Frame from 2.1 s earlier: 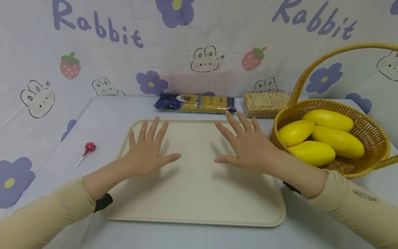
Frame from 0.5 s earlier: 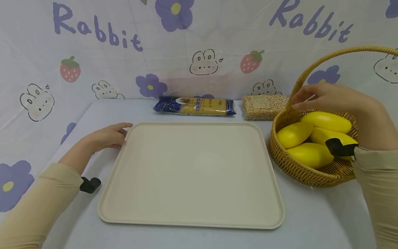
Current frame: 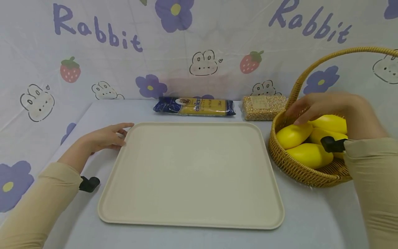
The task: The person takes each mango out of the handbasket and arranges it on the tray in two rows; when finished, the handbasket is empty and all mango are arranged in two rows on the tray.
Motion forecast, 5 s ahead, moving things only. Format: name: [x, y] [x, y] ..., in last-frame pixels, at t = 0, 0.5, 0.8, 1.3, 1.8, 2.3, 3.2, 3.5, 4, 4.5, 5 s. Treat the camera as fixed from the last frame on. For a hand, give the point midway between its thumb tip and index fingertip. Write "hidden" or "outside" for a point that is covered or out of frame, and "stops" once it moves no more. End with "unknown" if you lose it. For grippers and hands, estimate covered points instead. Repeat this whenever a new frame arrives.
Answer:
yellow mango: [294, 135] [294, 135] [293, 136] [293, 137] [300, 122] [283, 108] [214, 98] [201, 107] [189, 120] [183, 126] [178, 132]
right hand: [283, 121] [285, 128] [286, 130] [285, 133] [287, 119] [273, 108] [214, 100] [201, 107] [191, 117] [186, 112] [180, 121]

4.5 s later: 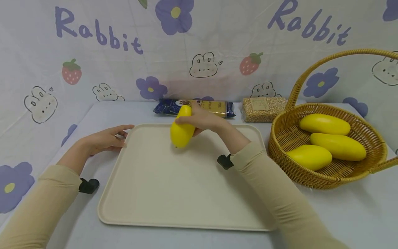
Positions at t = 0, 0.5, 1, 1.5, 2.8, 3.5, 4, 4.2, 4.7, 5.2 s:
yellow mango: [183, 127] [178, 133] [175, 137] [173, 136] stops
right hand: [186, 114] [180, 122] [179, 123] [177, 123] [186, 110] [211, 80] [241, 74] [256, 76] [276, 91] [282, 109]

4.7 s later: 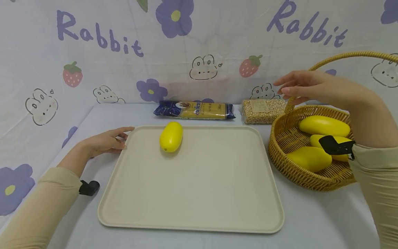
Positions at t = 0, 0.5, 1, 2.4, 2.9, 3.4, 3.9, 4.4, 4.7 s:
yellow mango: [309, 158] [309, 158] [309, 158] [307, 158] [302, 147] [294, 121] [268, 110] [242, 111] [227, 114]
right hand: [275, 93] [281, 111] [283, 138] [294, 154] [290, 145] [282, 119] [259, 106] [235, 102] [221, 104]

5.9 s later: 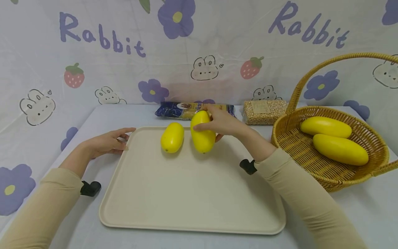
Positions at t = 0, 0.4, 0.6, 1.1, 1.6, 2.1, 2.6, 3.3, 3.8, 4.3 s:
right hand: [201, 120] [201, 122] [201, 123] [200, 123] [200, 124] [201, 122] [208, 119] [233, 90] [272, 82] [295, 91]

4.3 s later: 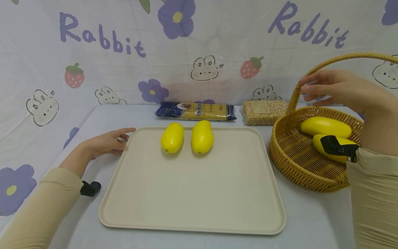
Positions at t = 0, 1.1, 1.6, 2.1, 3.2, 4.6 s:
yellow mango: [335, 149] [335, 149] [338, 146] [339, 148] [334, 150] [247, 105]
right hand: [295, 91] [300, 129] [306, 136] [312, 140] [317, 142] [243, 101]

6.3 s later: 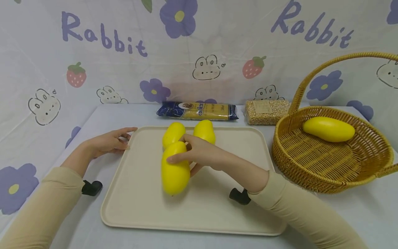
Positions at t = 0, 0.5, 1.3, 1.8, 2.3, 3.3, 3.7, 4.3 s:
yellow mango: [175, 169] [171, 179] [168, 186] stops
right hand: [179, 150] [175, 159] [173, 165] [171, 165] [169, 164] [176, 156] [191, 140] [233, 101]

